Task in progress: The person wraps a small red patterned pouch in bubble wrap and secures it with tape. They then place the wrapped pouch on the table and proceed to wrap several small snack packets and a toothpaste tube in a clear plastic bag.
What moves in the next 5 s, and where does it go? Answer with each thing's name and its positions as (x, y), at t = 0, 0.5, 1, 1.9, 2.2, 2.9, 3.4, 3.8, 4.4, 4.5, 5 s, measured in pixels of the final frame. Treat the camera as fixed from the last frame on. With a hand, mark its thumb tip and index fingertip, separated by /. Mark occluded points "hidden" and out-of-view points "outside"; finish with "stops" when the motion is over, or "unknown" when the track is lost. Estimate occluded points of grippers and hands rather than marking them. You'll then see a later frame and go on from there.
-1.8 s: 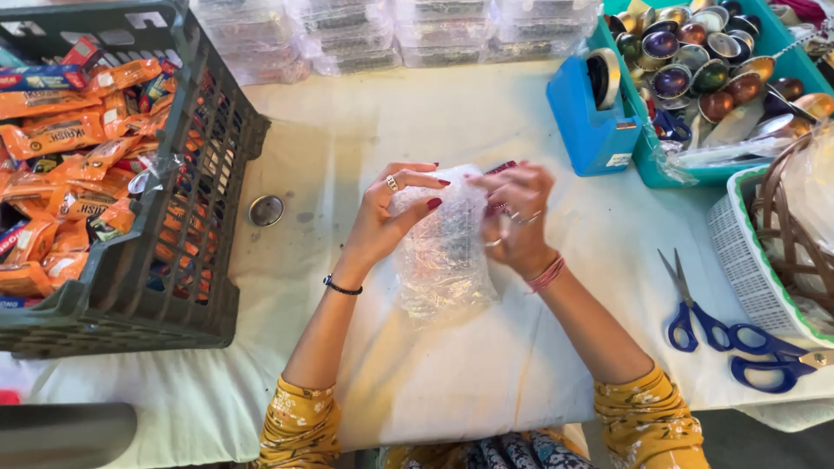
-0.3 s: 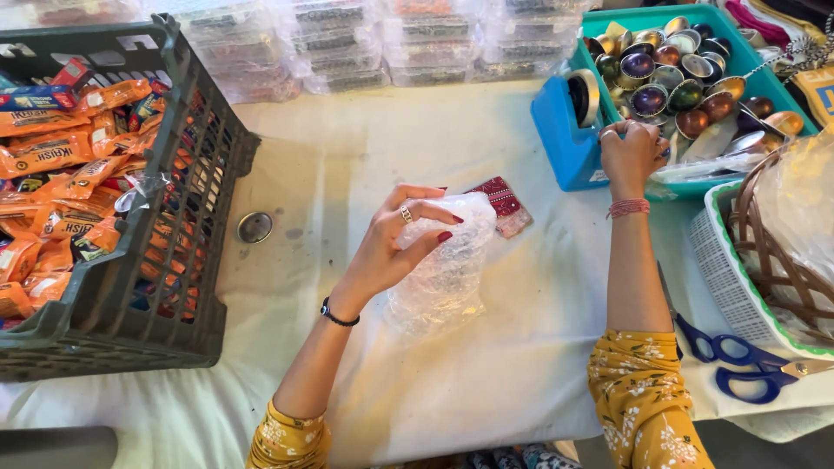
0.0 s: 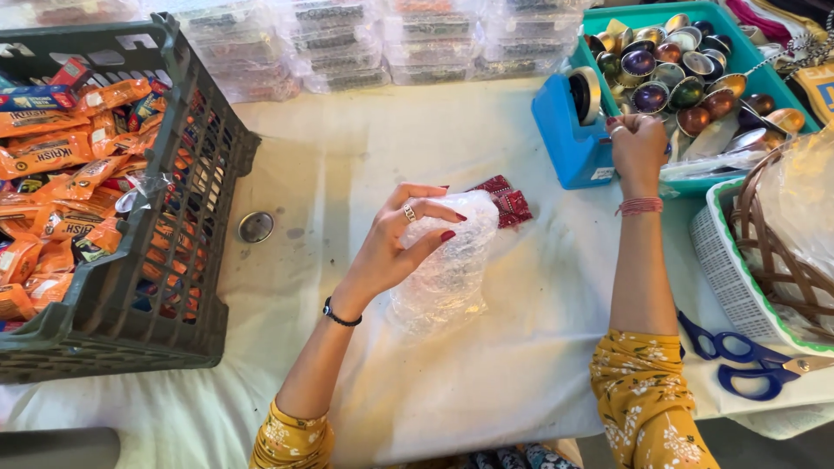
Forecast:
bubble-wrapped clear plastic box: (443, 259) (442, 259) (440, 259) (442, 258) (444, 256) (458, 253) (463, 249) (468, 247) (428, 227) (404, 203) (418, 178)
left hand: (448, 236)/(457, 220) (441, 232)/(449, 212) (438, 229)/(447, 209) (438, 227)/(445, 208) (446, 224)/(448, 203) (461, 225)/(454, 203) (469, 229)/(463, 215) (472, 231)/(467, 215) (416, 198)/(394, 177) (371, 177)/(336, 158) (411, 210)/(369, 184)
right hand: (613, 122)/(614, 127) (625, 131)/(648, 123) (621, 148)/(635, 144) (619, 154)/(629, 146) (591, 141)/(618, 139) (501, 193)/(520, 177) (484, 207)/(510, 196) (483, 214)/(511, 202) (476, 210)/(490, 180) (474, 216)/(478, 204) (453, 185)/(429, 204)

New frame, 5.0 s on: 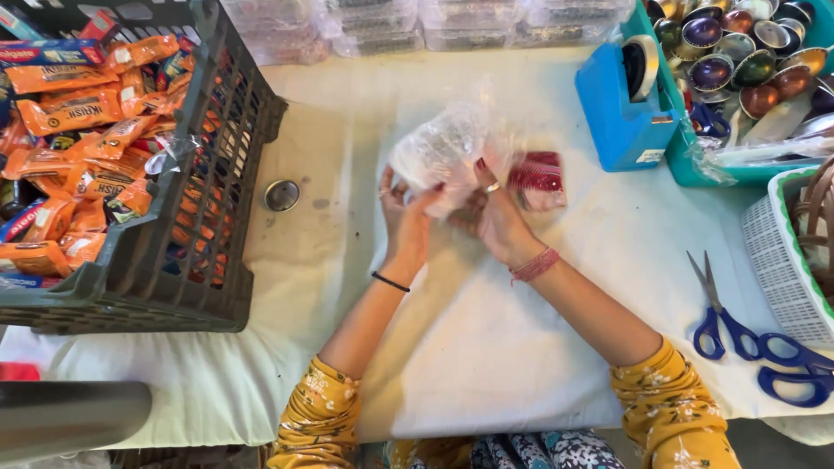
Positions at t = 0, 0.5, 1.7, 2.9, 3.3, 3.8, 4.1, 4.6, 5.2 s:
bubble-wrapped clear plastic box: (446, 156) (457, 193) (466, 214) (475, 220) (475, 227) (467, 221) (465, 216) (467, 217) (462, 211)
left hand: (436, 190)/(395, 161) (435, 186)/(428, 166) (453, 193)/(463, 174) (453, 204)/(465, 184) (465, 218)/(480, 195) (461, 201)/(456, 179) (462, 196)/(454, 170) (466, 195)/(457, 183) (438, 194)/(415, 161)
right hand: (482, 165)/(455, 184) (508, 174)/(491, 163) (492, 190)/(491, 166) (506, 209)/(497, 192) (510, 211)/(498, 154) (492, 198)/(475, 182) (491, 184)/(480, 175) (494, 189)/(490, 172) (486, 195)/(492, 165)

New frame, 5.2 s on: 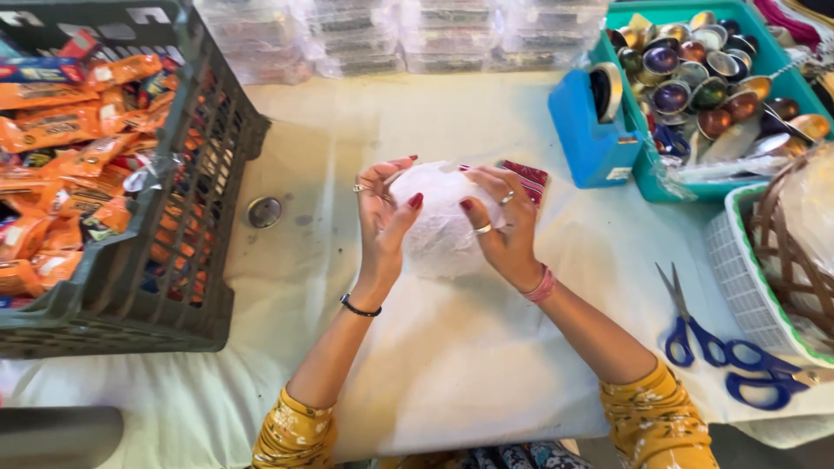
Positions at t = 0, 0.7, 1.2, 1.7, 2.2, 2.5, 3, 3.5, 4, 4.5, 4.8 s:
bubble-wrapped clear plastic box: (440, 216) (446, 221) (447, 222) (457, 226) (459, 231) (458, 226) (462, 231) (454, 224) (450, 226) (451, 221) (461, 224)
left hand: (417, 200)/(394, 168) (434, 199)/(434, 192) (442, 196)/(445, 176) (444, 199)/(457, 187) (454, 214)/(457, 185) (444, 207)/(451, 186) (448, 210)/(452, 185) (449, 209)/(452, 173) (444, 203)/(456, 177) (453, 216)/(443, 185) (452, 216)/(459, 197)
right hand: (463, 201)/(469, 172) (464, 204)/(472, 181) (460, 210)/(471, 184) (464, 211)/(474, 168) (466, 206)/(470, 184) (457, 219)/(466, 184) (463, 213)/(460, 184) (462, 212)/(461, 188) (456, 220)/(459, 202) (462, 226)/(476, 215) (463, 226)/(497, 225)

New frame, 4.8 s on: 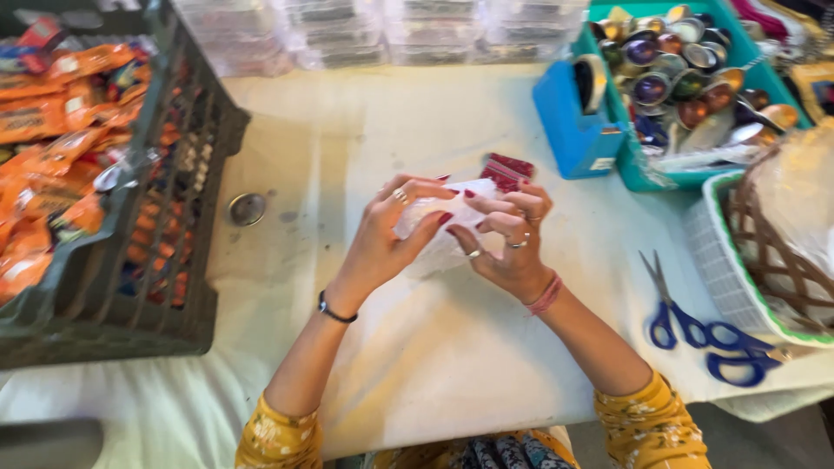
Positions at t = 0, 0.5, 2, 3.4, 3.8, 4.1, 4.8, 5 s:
bubble-wrapped clear plastic box: (450, 223) (455, 230) (471, 226) (471, 228) (471, 220) (476, 219) (470, 227) (470, 225)
left hand: (441, 215)/(448, 195) (433, 213)/(456, 203) (461, 233)/(477, 213) (458, 231)/(467, 221) (459, 225)/(470, 206) (465, 226)/(465, 209) (468, 232)/(457, 210) (468, 228)/(438, 204)
right hand: (452, 225)/(486, 223) (453, 234)/(487, 228) (633, 113)/(631, 114) (623, 140)/(618, 141) (579, 153)/(577, 157) (497, 206)/(494, 204) (488, 212)/(489, 207) (481, 215)/(497, 203)

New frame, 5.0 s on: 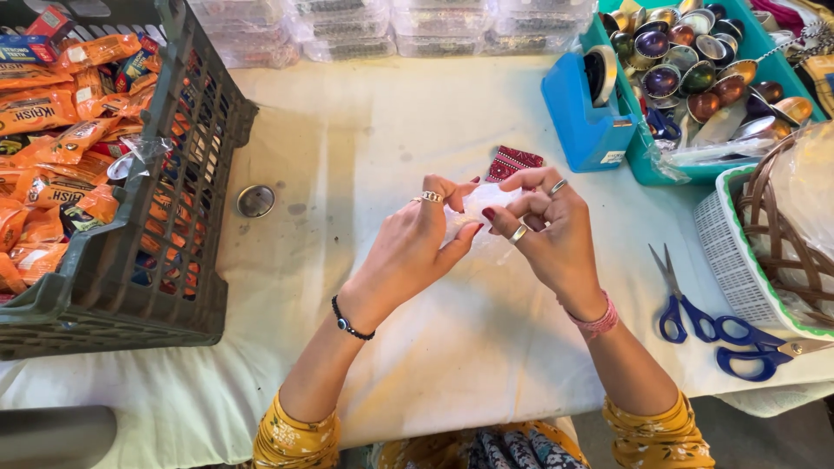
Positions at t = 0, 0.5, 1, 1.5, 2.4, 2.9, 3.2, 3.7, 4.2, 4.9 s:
bubble-wrapped clear plastic box: (480, 221) (477, 218) (479, 221) (481, 219) (491, 226) (484, 215) (472, 203) (477, 213) (475, 218) (467, 216)
left hand: (478, 225)/(448, 201) (471, 219)/(463, 189) (478, 230)/(474, 159) (482, 229)/(488, 177) (487, 238)/(491, 220) (474, 223)/(479, 203) (459, 207)/(465, 186) (466, 210)/(470, 185) (468, 213)/(472, 190) (466, 212)/(443, 148)
right hand: (490, 212)/(507, 199) (498, 219)/(524, 213) (497, 202)/(527, 193) (495, 209)/(518, 214) (506, 241)/(520, 235) (495, 227)/(507, 220) (467, 236)/(485, 203) (518, 196)/(528, 179) (481, 222)/(471, 166) (478, 227)/(462, 177)

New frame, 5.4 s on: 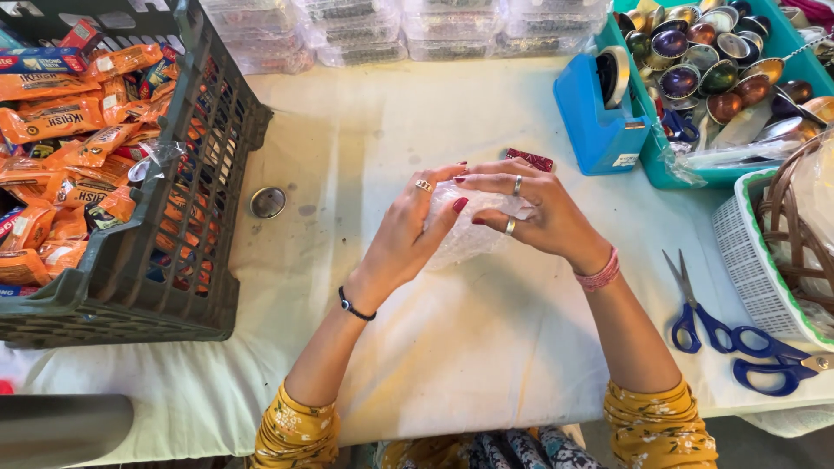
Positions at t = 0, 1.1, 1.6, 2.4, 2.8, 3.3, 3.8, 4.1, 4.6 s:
bubble-wrapped clear plastic box: (467, 221) (463, 202) (478, 165) (462, 178) (459, 180) (460, 183) (426, 190) (404, 177) (414, 175)
left hand: (457, 203)/(459, 166) (420, 198)/(427, 152) (441, 208)/(417, 173) (418, 189)/(399, 174) (413, 189)/(398, 177) (409, 190)/(401, 175) (332, 156)/(398, 148) (369, 180)/(370, 151) (392, 191)/(372, 158)
right hand: (475, 223)/(462, 182) (483, 197)/(483, 160) (542, 140)/(543, 122) (510, 171)/(518, 157) (504, 185)/(519, 157) (488, 215)/(518, 139) (456, 232)/(450, 249) (442, 269)/(453, 219) (462, 204)/(456, 188)

